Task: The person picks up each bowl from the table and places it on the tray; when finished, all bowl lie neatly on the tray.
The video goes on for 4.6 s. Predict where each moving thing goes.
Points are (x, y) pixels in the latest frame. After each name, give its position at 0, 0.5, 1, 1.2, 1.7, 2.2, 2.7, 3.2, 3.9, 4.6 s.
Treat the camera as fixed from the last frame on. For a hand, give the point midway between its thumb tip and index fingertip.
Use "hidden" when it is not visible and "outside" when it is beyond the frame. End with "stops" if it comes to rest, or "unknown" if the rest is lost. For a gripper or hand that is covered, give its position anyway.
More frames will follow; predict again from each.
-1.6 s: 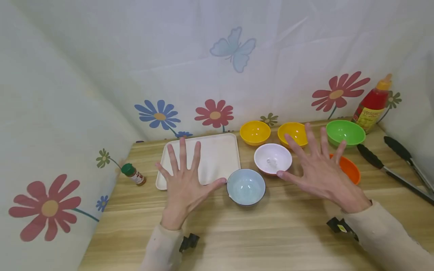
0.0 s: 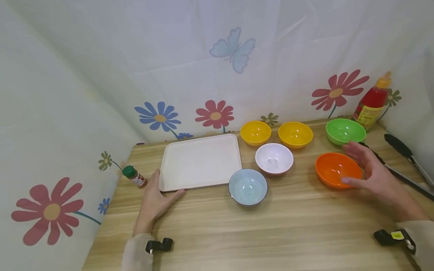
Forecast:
orange bowl: (338, 171) (338, 171) (340, 171) (340, 171) (341, 169) (342, 161) (331, 143) (303, 126) (266, 119) (228, 115)
right hand: (337, 157) (333, 165) (333, 167) (333, 168) (333, 167) (333, 158) (322, 142) (296, 126) (263, 119) (229, 114)

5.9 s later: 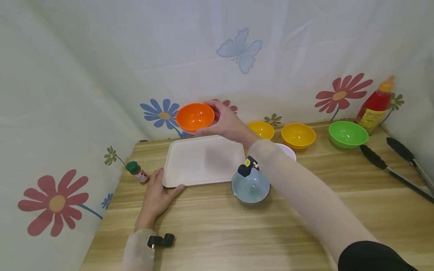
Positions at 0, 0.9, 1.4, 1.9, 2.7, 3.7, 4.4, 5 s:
orange bowl: (195, 118) (180, 129) (179, 136) (179, 141) stops
right hand: (195, 118) (180, 129) (179, 136) (180, 140) (181, 139) (184, 127) (189, 118) (207, 115)

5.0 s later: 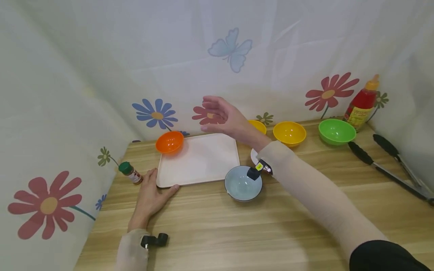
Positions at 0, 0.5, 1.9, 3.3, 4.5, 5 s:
white bowl with orange outside: (256, 157) (256, 157) (256, 157) (270, 154) stops
right hand: (199, 114) (229, 116) (276, 146) (270, 154) stops

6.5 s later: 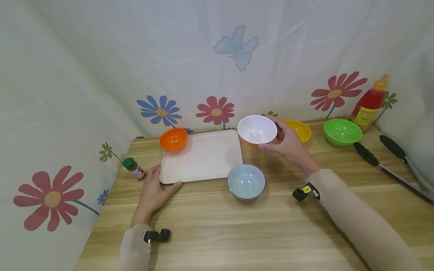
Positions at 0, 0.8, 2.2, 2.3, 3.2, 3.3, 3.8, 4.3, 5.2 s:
white bowl with orange outside: (257, 130) (232, 117) (209, 119) (209, 120) (203, 127) (203, 127) (204, 133) (205, 137) (204, 139)
right hand: (256, 131) (231, 118) (209, 119) (208, 120) (204, 126) (203, 127) (204, 132) (205, 135) (203, 128)

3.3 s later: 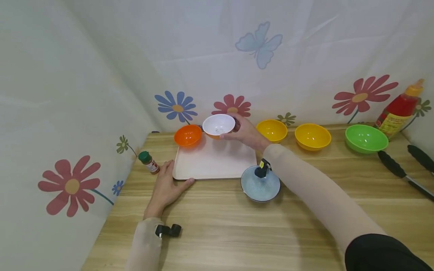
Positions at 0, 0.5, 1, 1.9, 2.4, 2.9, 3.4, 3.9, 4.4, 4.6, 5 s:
white bowl with orange outside: (218, 126) (219, 131) (219, 135) stops
right hand: (218, 125) (219, 131) (219, 134) (218, 126) (215, 119) (217, 125) (216, 123) (222, 123) (223, 130) (223, 133) (220, 135)

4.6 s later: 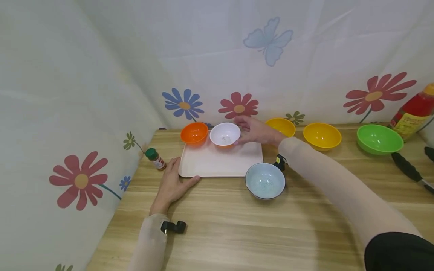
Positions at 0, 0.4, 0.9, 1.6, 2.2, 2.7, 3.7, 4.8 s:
right hand: (230, 131) (227, 134) (226, 132) (231, 118) (246, 110) (259, 133) (262, 177) (261, 180)

